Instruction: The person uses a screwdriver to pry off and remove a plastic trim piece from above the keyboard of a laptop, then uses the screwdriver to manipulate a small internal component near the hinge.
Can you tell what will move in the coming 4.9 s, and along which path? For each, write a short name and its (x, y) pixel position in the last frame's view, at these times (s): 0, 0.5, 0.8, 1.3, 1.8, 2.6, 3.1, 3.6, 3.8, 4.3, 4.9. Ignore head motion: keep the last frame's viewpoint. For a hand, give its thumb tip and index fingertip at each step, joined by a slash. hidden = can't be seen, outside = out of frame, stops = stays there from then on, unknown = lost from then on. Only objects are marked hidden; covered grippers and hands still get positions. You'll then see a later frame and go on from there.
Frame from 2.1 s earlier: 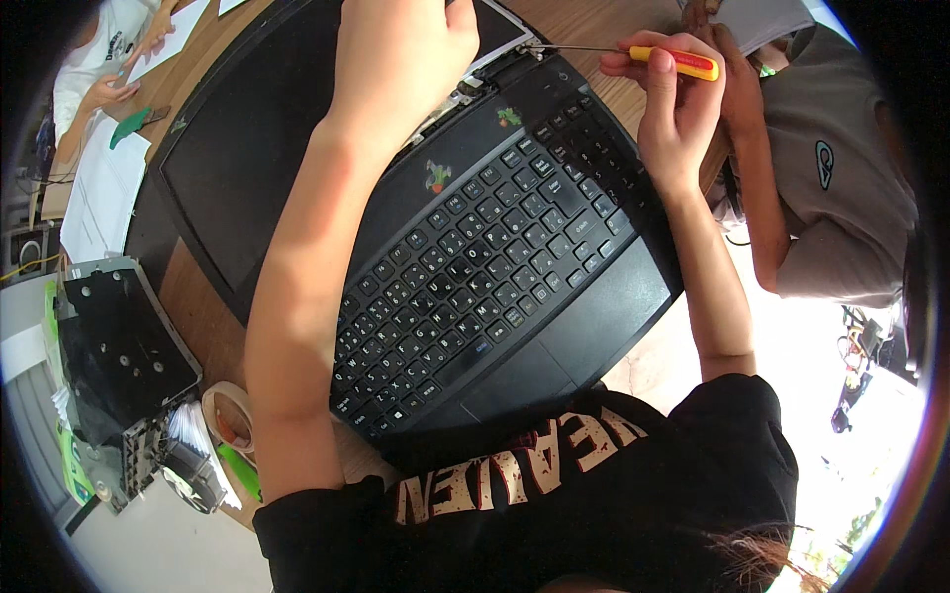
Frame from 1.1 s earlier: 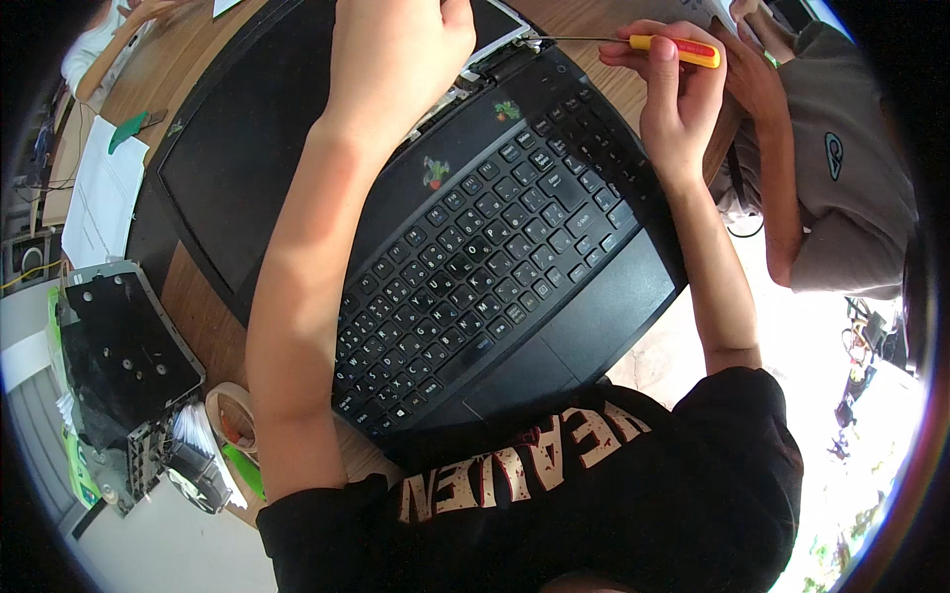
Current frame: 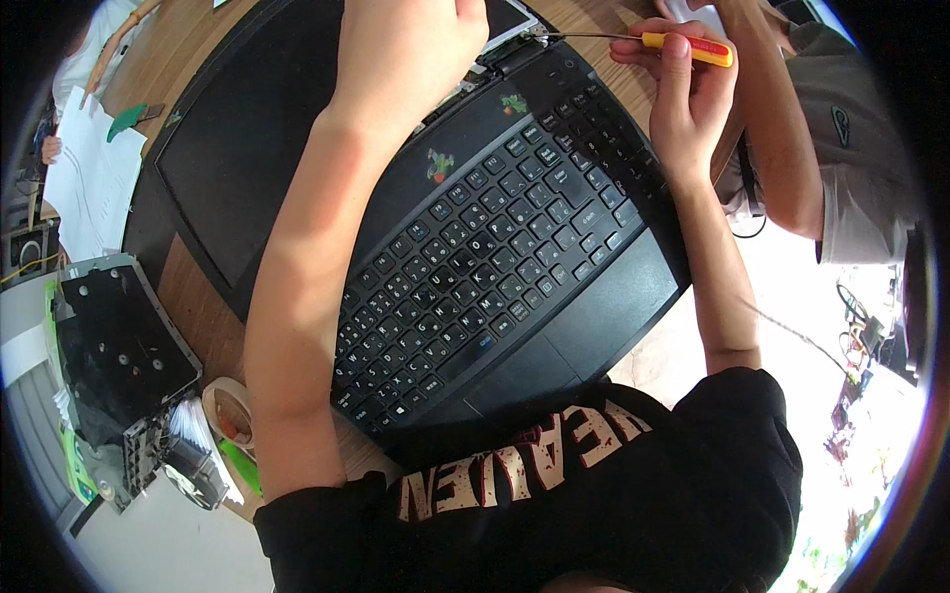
yellow and red screwdriver: (655, 40) (657, 42) (655, 42) (656, 41) (654, 40) (652, 38) (645, 38) (653, 36) (670, 43) (718, 56) (721, 61)
black plastic screen bezel: (289, 123) (291, 124) (294, 126) (298, 128) (300, 128) (305, 127) (297, 127) (315, 142) (338, 122) (425, 83) (425, 83)
left hand: outside outside outside outside outside outside outside outside (497, 44)/outside (537, 53)/(537, 17) (540, 42)/(544, 33)

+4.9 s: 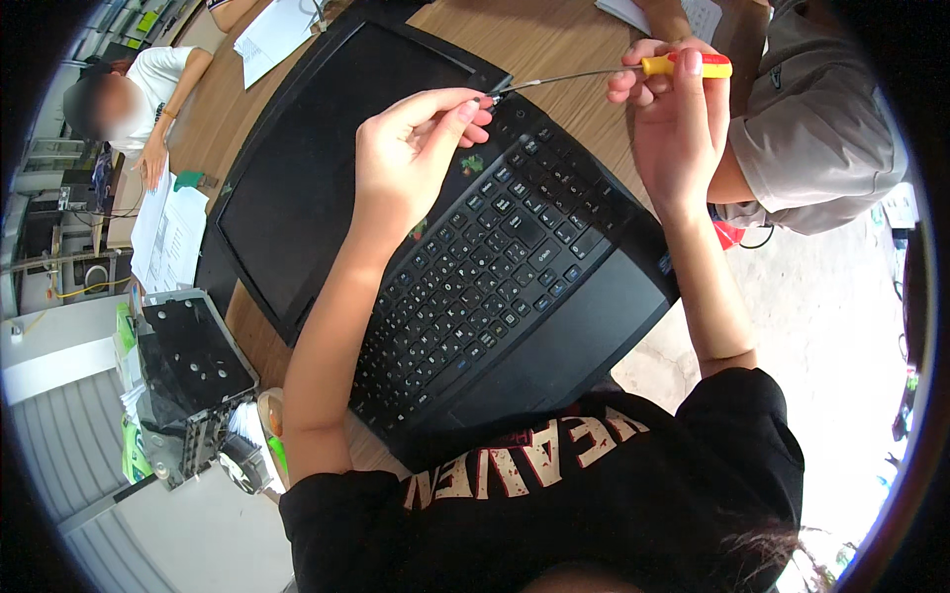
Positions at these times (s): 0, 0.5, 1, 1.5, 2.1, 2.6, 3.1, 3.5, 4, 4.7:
yellow and red screwdriver: (655, 65) (645, 66) (623, 70) (644, 65) (642, 64) (635, 65) (648, 63) (599, 15) (584, 20) (573, 15)
black plastic screen bezel: (347, 197) (347, 197) (347, 197) (347, 197) (347, 197) (347, 197) (338, 214) (295, 251) stops
right hand: (700, 66)/(670, 49) (689, 64)/(660, 45) (656, 62)/(636, 45) (626, 64)/(635, 40) (625, 63)/(640, 47) (635, 62)/(642, 40) (651, 57)/(655, 40) (580, 15)/(591, 3) (563, 21)/(573, 3) (553, 17)/(568, 8)

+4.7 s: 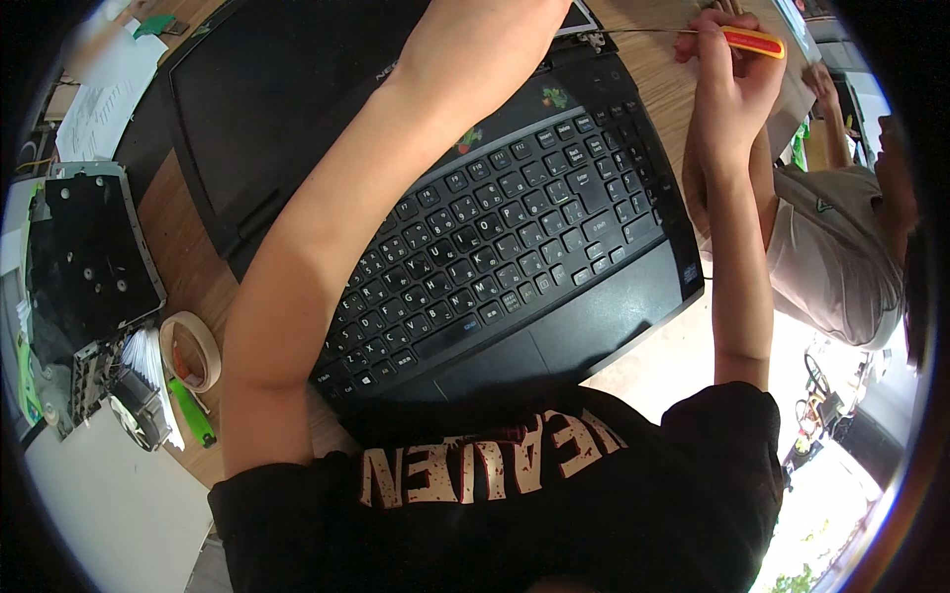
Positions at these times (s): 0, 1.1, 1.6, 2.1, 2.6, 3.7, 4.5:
yellow and red screwdriver: (727, 34) (724, 25) (625, 17) (751, 41) (674, 32) (623, 28) (734, 54)
black plastic screen bezel: (376, 77) (386, 71) (384, 69) (389, 66) (395, 65) hidden (409, 65)
right hand: (710, 23)/(725, 26) (692, 6)/outside outside outside/(738, 29) (696, 1)/(718, 29) outside/(718, 23) (692, 4)/(713, 31)

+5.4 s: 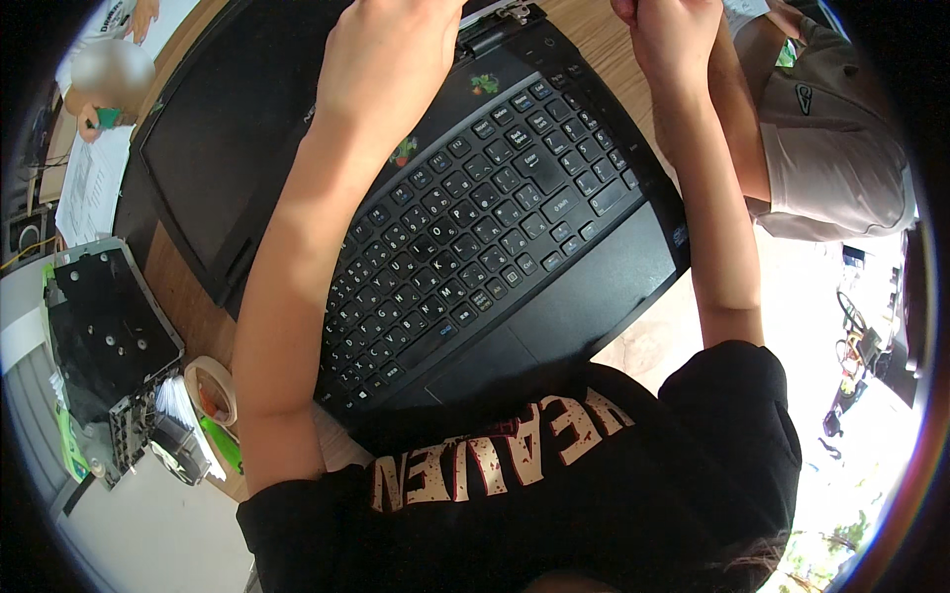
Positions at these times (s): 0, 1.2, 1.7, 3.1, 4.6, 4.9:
black plastic screen bezel: (304, 113) (313, 113) (267, 90) (288, 106) (298, 99) (295, 126)
left hand: outside (465, 7)/outside outside outside outside (493, 8)/outside

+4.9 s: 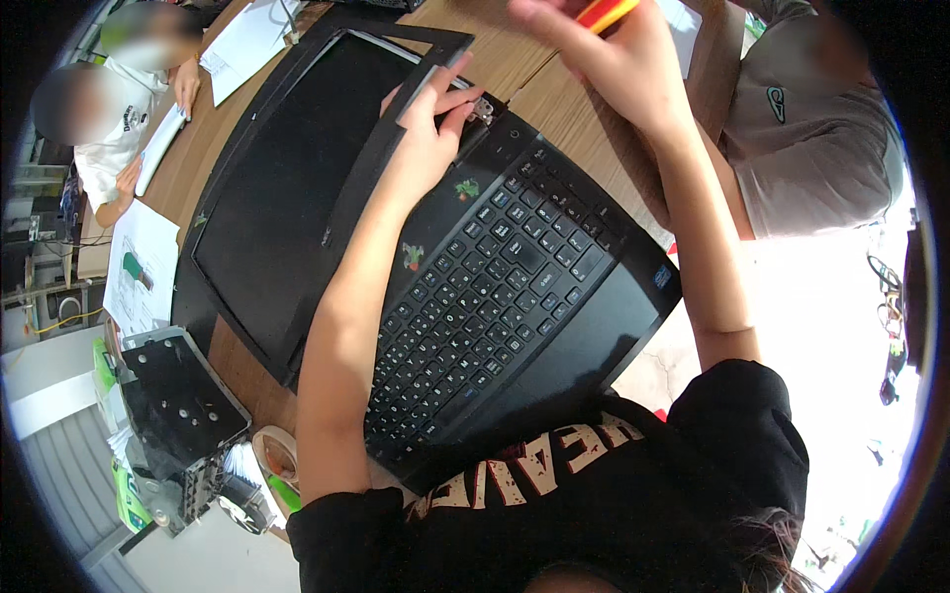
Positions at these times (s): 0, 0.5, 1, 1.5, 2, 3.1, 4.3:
yellow and red screwdriver: (597, 15) (587, 37) (616, 36) (611, 38) (611, 38) (524, 45) (545, 52)
left hand: (467, 103)/(467, 61) (473, 110)/(480, 61) (470, 102)/(477, 53) (473, 100)/(479, 51) (473, 102)/(480, 56) (464, 94)/(467, 52) (483, 112)/(467, 96)
right hand: (512, 18)/(544, 17) (532, 7)/(569, 32) outside/(597, 28) (567, 0)/(591, 31) (561, 4)/(586, 32) outside (570, 3)/outside

